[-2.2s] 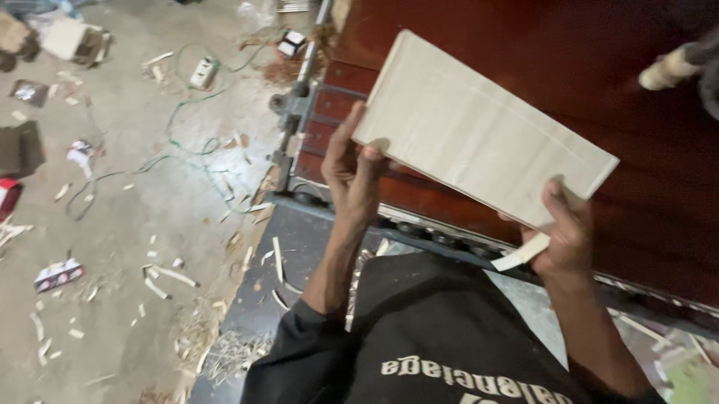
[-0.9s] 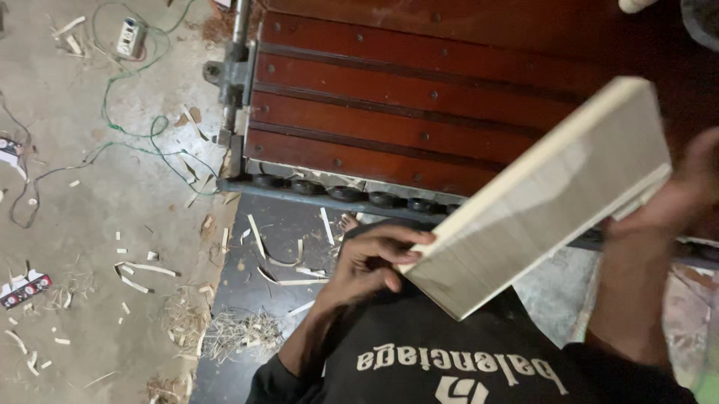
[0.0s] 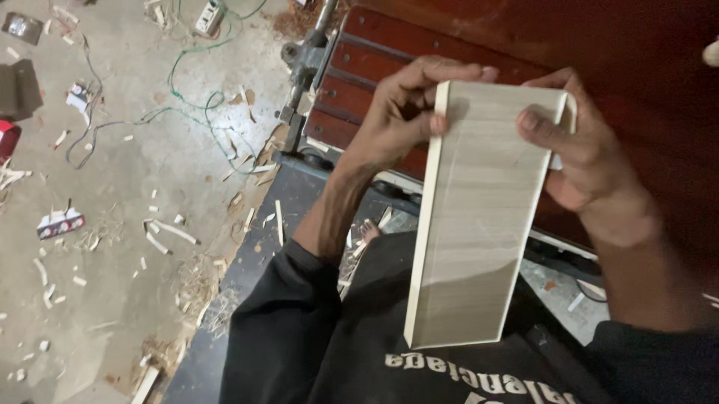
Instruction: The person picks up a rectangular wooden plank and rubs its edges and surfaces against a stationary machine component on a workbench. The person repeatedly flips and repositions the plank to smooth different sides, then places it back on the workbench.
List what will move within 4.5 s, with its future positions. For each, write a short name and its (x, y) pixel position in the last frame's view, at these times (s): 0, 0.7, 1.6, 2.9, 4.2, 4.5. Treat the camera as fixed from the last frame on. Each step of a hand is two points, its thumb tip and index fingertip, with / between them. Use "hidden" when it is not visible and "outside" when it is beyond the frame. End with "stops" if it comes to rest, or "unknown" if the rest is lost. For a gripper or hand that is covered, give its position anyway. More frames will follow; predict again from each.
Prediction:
pale wooden plank with edge banding: (483, 213) (453, 126) (539, 83) outside hidden hidden
left hand: (447, 131)/(457, 83) (498, 141)/(492, 106) (547, 164)/(528, 109) (591, 35)/(627, 25) (676, 184)/(677, 147) (680, 185)/(682, 149)
right hand: (531, 124)/(534, 98) (458, 151)/(476, 119) (557, 140)/(549, 119) (609, 126)/(557, 112) outside outside

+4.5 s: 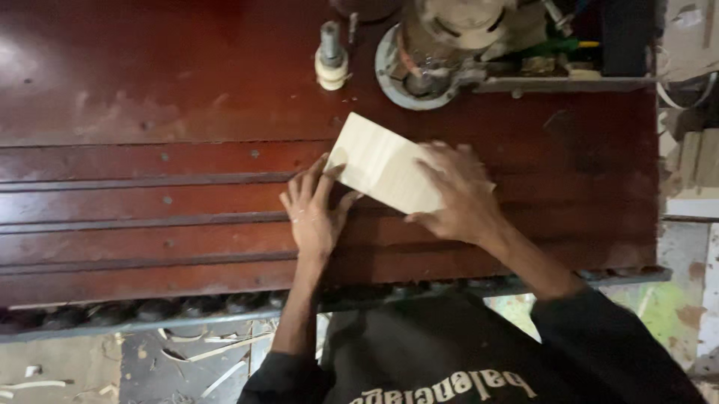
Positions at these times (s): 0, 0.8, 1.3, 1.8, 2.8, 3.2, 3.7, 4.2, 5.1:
pale wooden plank with edge banding: (404, 173) (474, 147) (348, 61) (237, 6) (287, 9) (214, 53) (233, 104) (49, 311) outside
left hand: (358, 199)/(339, 170) (373, 96)/(357, 75) (293, 91)/(280, 66) (223, 57)/(225, 49) (278, 138)/(252, 92) (222, 142)/(148, 82) (270, 258)/(235, 239) (211, 279)/(190, 267) outside
right hand: (406, 228)/(419, 174) (446, 228)/(457, 185) (358, 178)/(371, 136) (256, 140)/(266, 101) (279, 129)/(270, 106) (258, 128)/(252, 133) (299, 189)/(288, 168) (250, 244)/(273, 208) (55, 269)/(51, 233)

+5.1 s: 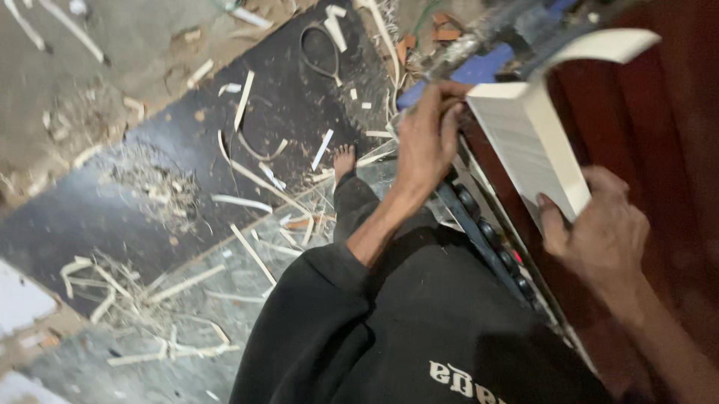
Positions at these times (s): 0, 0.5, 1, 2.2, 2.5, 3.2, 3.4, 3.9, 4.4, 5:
pale wooden plank with edge banding: (528, 151) (543, 174) (543, 170) (548, 190) (589, 237) outside (718, 314) outside outside outside
left hand: (456, 112)/(459, 96) (489, 126)/(501, 104) (552, 104)/(538, 80) (517, 106)/(496, 66) (568, 165)/(543, 99) outside outside outside outside outside
right hand: (550, 209)/(589, 189) (546, 204)/(585, 174) (551, 204)/(597, 176) (554, 229)/(607, 213) (591, 270)/(638, 275) (709, 341)/outside (701, 344)/outside outside outside outside

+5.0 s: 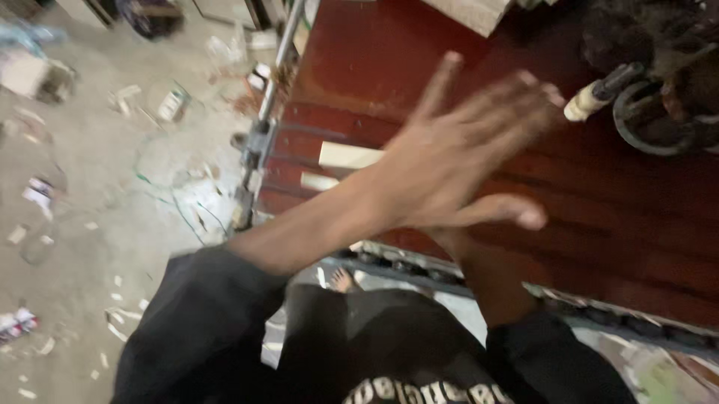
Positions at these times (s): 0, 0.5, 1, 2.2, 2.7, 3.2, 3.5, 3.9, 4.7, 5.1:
pale wooden plank with edge banding: (376, 166) (390, 167) (389, 173) (457, 248) (379, 178) (377, 155) (332, 170) (416, 163) (410, 178) (379, 178)
left hand: (528, 224)/(534, 93) (392, 175)/(389, 137) (410, 179)/(397, 136) (323, 245)/(331, 256) (317, 147)/(373, 150) (308, 136)/(333, 69) (321, 144)/(318, 69) (394, 186)/(382, 160) (470, 128)/(441, 51) (440, 137)/(428, 82)
right hand: (411, 187)/(435, 128) (443, 119)/(427, 56) (429, 165)/(402, 114) (507, 229)/(515, 198) (399, 177)/(384, 142) (392, 181)/(409, 163) (379, 180)/(386, 144) (398, 214)/(412, 192) (381, 177)/(390, 164) (367, 183)/(373, 170)

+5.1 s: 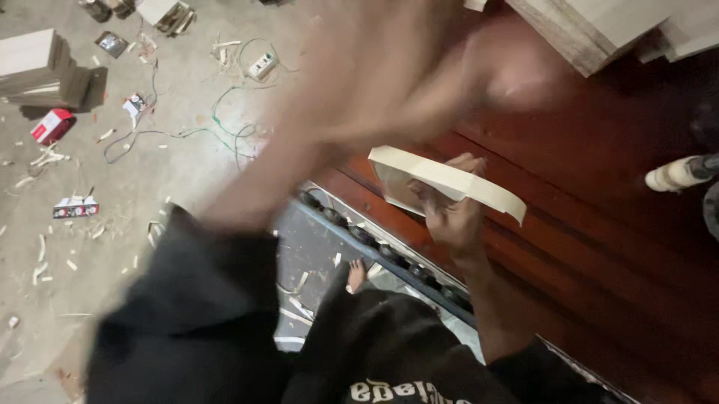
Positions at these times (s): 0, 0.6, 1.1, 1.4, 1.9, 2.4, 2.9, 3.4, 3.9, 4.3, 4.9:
pale wooden plank with edge banding: (427, 183) (390, 166) (409, 172) (391, 155) (413, 180) (429, 191) (397, 168) (406, 164) (404, 166) (341, 153) (425, 180)
left hand: (502, 161)/(508, 105) (557, 215)/(565, 139) (380, 70)/(411, 19) (544, 176)/(547, 89) (321, 43)/(392, 67) (226, 180)/(268, 89) (325, 135)/(379, 68) (358, 122)/(426, 68) (363, 111)/(429, 91) (416, 205)/(484, 82) (367, 165)/(407, 125)
right hand: (414, 184)/(423, 173) (407, 175)/(428, 163) (402, 169)/(425, 153) (412, 184)/(433, 163) (478, 211)/(499, 196) (438, 188)/(462, 152) (412, 190)/(429, 152) (426, 195)/(428, 180) (414, 189)/(427, 169) (378, 177)/(397, 125) (421, 176)/(440, 137)

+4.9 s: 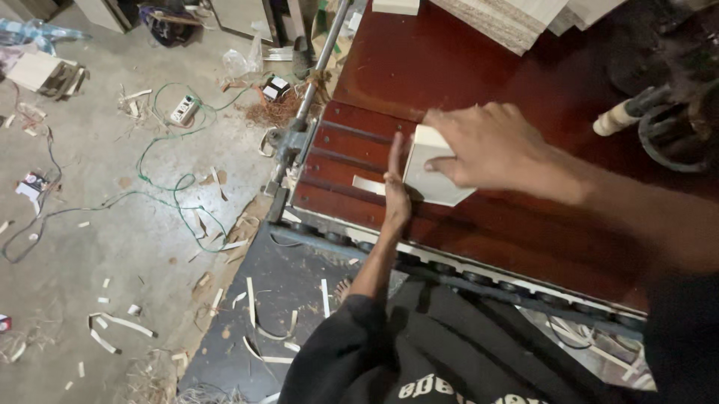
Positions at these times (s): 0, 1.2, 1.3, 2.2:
pale wooden plank with edge banding: (438, 168) (532, 287) (526, 277) (428, 185)
left hand: (379, 168)/(397, 123) (308, 257)/(327, 193) (360, 265)/(365, 192) (421, 198)/(378, 180)
right hand: (439, 165)/(443, 124) (604, 275)/(601, 259) (605, 274)/(598, 256) (494, 218)/(500, 199)

